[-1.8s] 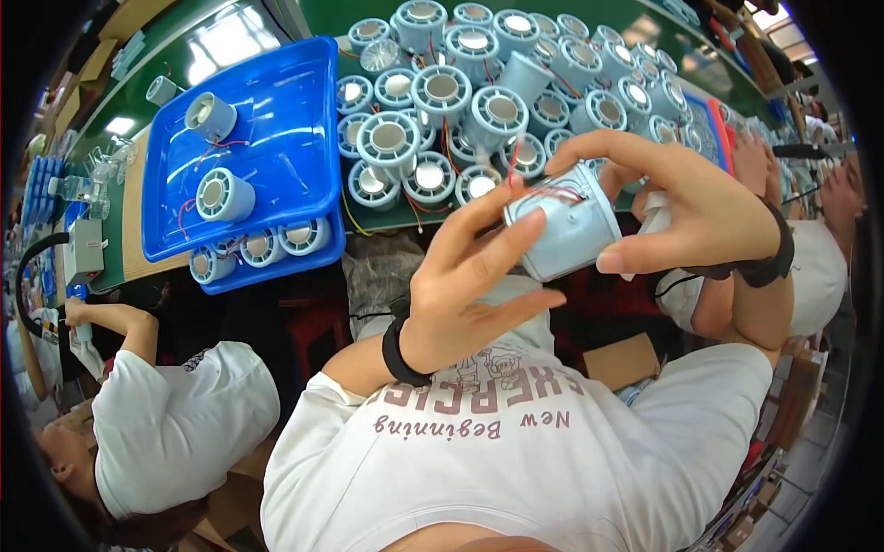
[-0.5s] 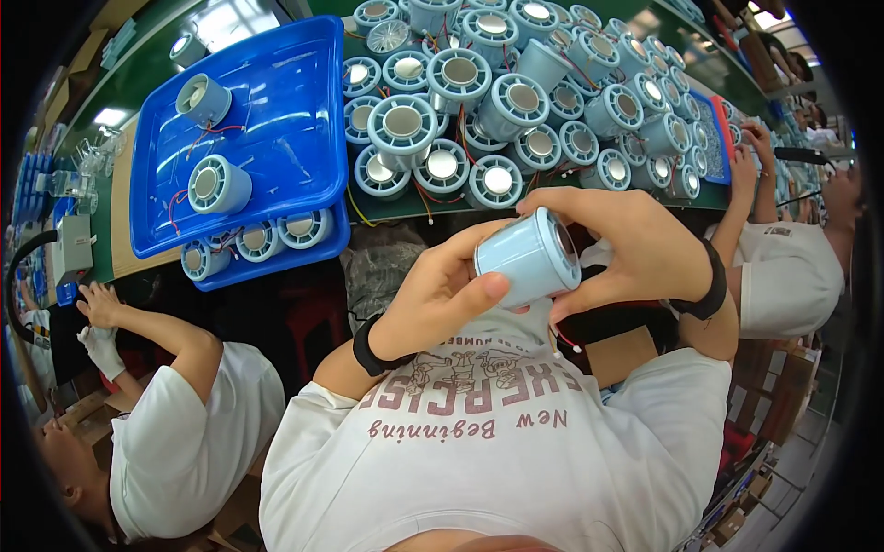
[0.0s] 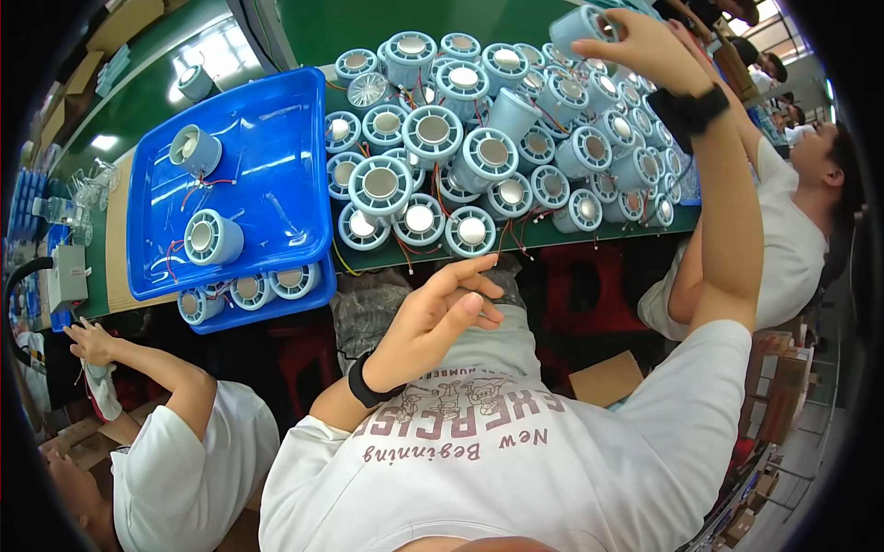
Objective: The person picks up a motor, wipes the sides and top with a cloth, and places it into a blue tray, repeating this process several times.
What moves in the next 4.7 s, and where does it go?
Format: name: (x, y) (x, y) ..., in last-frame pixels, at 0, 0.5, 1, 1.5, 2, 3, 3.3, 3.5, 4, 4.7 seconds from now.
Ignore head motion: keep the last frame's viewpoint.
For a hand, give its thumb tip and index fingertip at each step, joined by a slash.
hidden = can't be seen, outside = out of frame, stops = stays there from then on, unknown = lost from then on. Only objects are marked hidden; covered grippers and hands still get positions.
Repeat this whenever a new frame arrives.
light blue cylindrical motor: (583, 32) (544, 54) (522, 52) (522, 52) (522, 52) hidden hidden hidden hidden hidden
light blue cylindrical motor: hidden hidden hidden hidden hidden outside outside (470, 146) (484, 289) (530, 320)
clear plastic motor cover: hidden hidden hidden hidden hidden outside outside (462, 151) (481, 295) (527, 326)
small white cloth: hidden hidden hidden (501, 262) hidden hidden outside (562, 123) (564, 265) (588, 282)
left hand: (473, 296)/(492, 259) (463, 293)/(479, 264) (482, 309)/(490, 263) (507, 359)/(517, 299) (452, 275)/(457, 259) (456, 267)/(458, 264) (479, 308)/(482, 287) (483, 347)/(454, 252) (445, 323)/(465, 253) (460, 316)/(516, 303)
right hand: (581, 52)/(604, 27) (536, 78)/(553, 53) (516, 153)/(493, 125) (512, 232)/(484, 213) outside outside outside (541, 177)/(421, 96) (547, 247)/(486, 196) (598, 362)/(505, 245)

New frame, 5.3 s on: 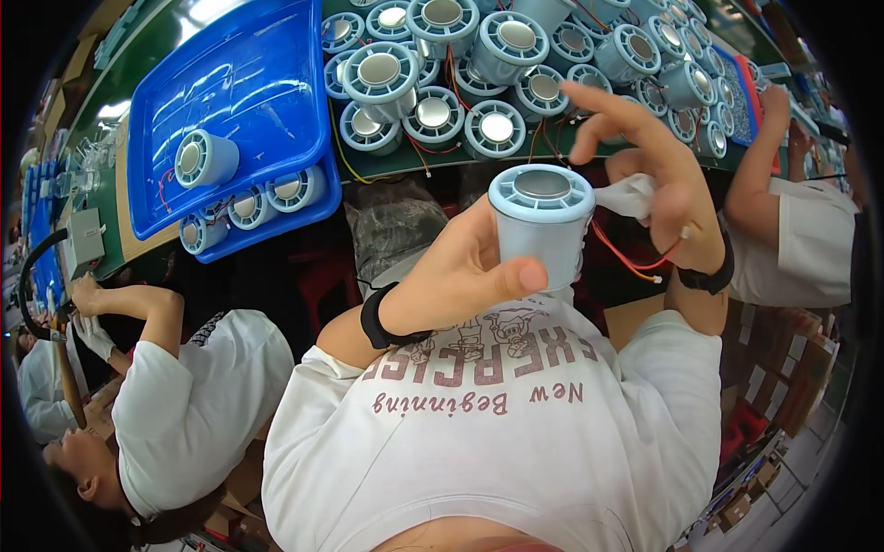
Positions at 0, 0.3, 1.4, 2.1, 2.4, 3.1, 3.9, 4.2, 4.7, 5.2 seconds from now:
light blue cylindrical motor: (541, 225) (538, 235) (578, 195) (612, 191) (619, 219) (632, 187) (632, 190) (631, 198) (597, 200) (627, 219)
clear plastic motor cover: (541, 246) (538, 244) (577, 199) (608, 199) (615, 224) (630, 190) (629, 195) (627, 200) (624, 209) (620, 218)
small white cloth: (628, 197) (635, 197) (602, 212) (639, 229) (633, 241) (651, 210) (641, 211) (644, 216) (608, 205) (667, 238)
left hand: (538, 284)/(550, 190) (535, 353)/(528, 158) (600, 215)/(585, 172) (630, 197)/(625, 186) (638, 209)/(635, 217) (655, 168)/(649, 183) (653, 176)/(649, 187) (652, 191)/(642, 192) (621, 187)/(619, 196) (641, 246)/(635, 210)
right hand: (657, 224)/(568, 110) (634, 215)/(621, 161) (609, 222)/(607, 197) (619, 223)/(640, 212) (634, 232)/(638, 206) (649, 203)/(649, 181) (641, 207)/(639, 192) (637, 209)/(628, 193) (606, 196)/(597, 186) (661, 233)/(667, 206)

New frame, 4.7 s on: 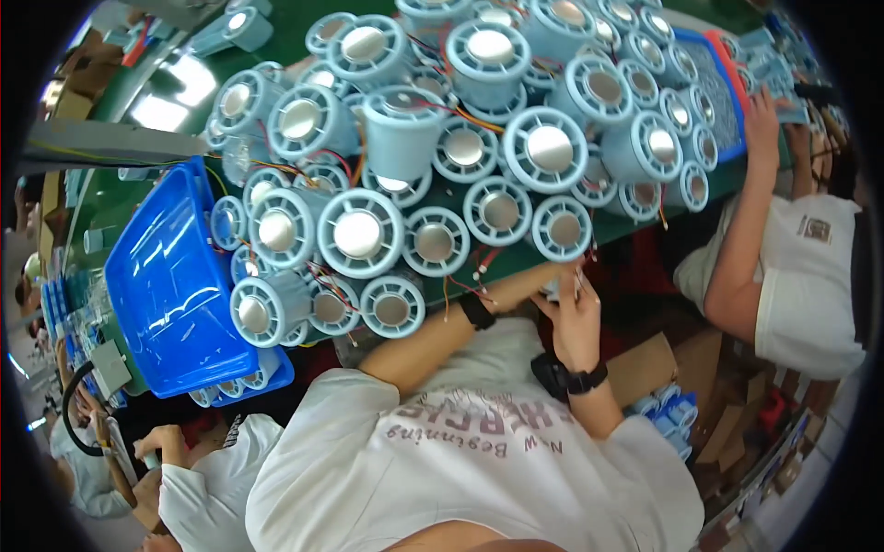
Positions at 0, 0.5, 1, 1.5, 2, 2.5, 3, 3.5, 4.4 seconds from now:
light blue cylindrical motor: (558, 286) (586, 317) (570, 350) (629, 362) (708, 470) (676, 463) (676, 460) hidden hidden
clear plastic motor cover: (580, 303) (575, 319) (552, 342) (556, 365) (554, 361) (563, 363) (574, 364) (499, 450) (195, 308)
small white cloth: (572, 287) (635, 328) (610, 361) (678, 453) (705, 497) (705, 499) (704, 502) (703, 506) outside
left hand: (581, 272)/(584, 273) (600, 349)/(596, 302) (568, 370)/(572, 321) (563, 411)/(562, 344) (568, 413)/(584, 350) (574, 419)/(596, 352) (589, 420)/(601, 349) (469, 536)/(523, 419) (217, 349)/(165, 353)
right hand: (567, 280)/(559, 265) (626, 325)/(635, 287) (560, 385)/(589, 324) (622, 384)/(646, 342) (701, 478)/(716, 476) (673, 466)/(682, 468) (697, 472)/(691, 477) (705, 492)/(735, 456) outside

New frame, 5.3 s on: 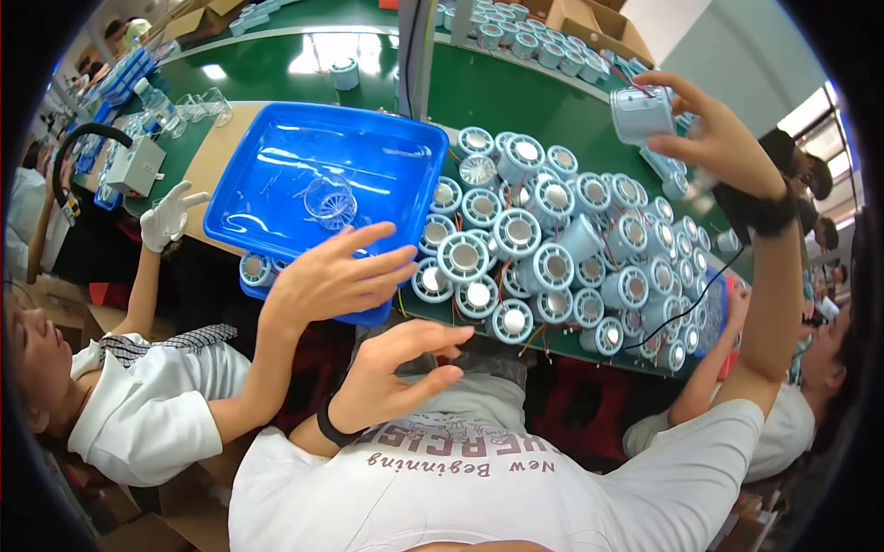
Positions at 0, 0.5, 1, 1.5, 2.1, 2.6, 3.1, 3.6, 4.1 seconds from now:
light blue cylindrical motor: (642, 115) (552, 369) (537, 358) (543, 372) (523, 384) (708, 301) hidden hidden hidden
small white cloth: (695, 130) (614, 402) (598, 363) (593, 367) (574, 393) hidden hidden hidden hidden
left hand: (455, 374)/(466, 332) (530, 425)/(541, 324) (490, 313)/(539, 352) (504, 326)/(540, 388) (519, 358)/(537, 363) (525, 351)/(539, 353) (520, 358)/(535, 361) (517, 367)/(531, 363) (501, 359)/(514, 350)
right hand: (657, 150)/(636, 89) (586, 383)/(577, 326) (562, 391)/(570, 293) (561, 416)/(555, 327) (535, 411)/(558, 360) (702, 302)/(729, 297) (719, 274)/(731, 262) (680, 85)/(687, 87) (573, 145)/(575, 120)

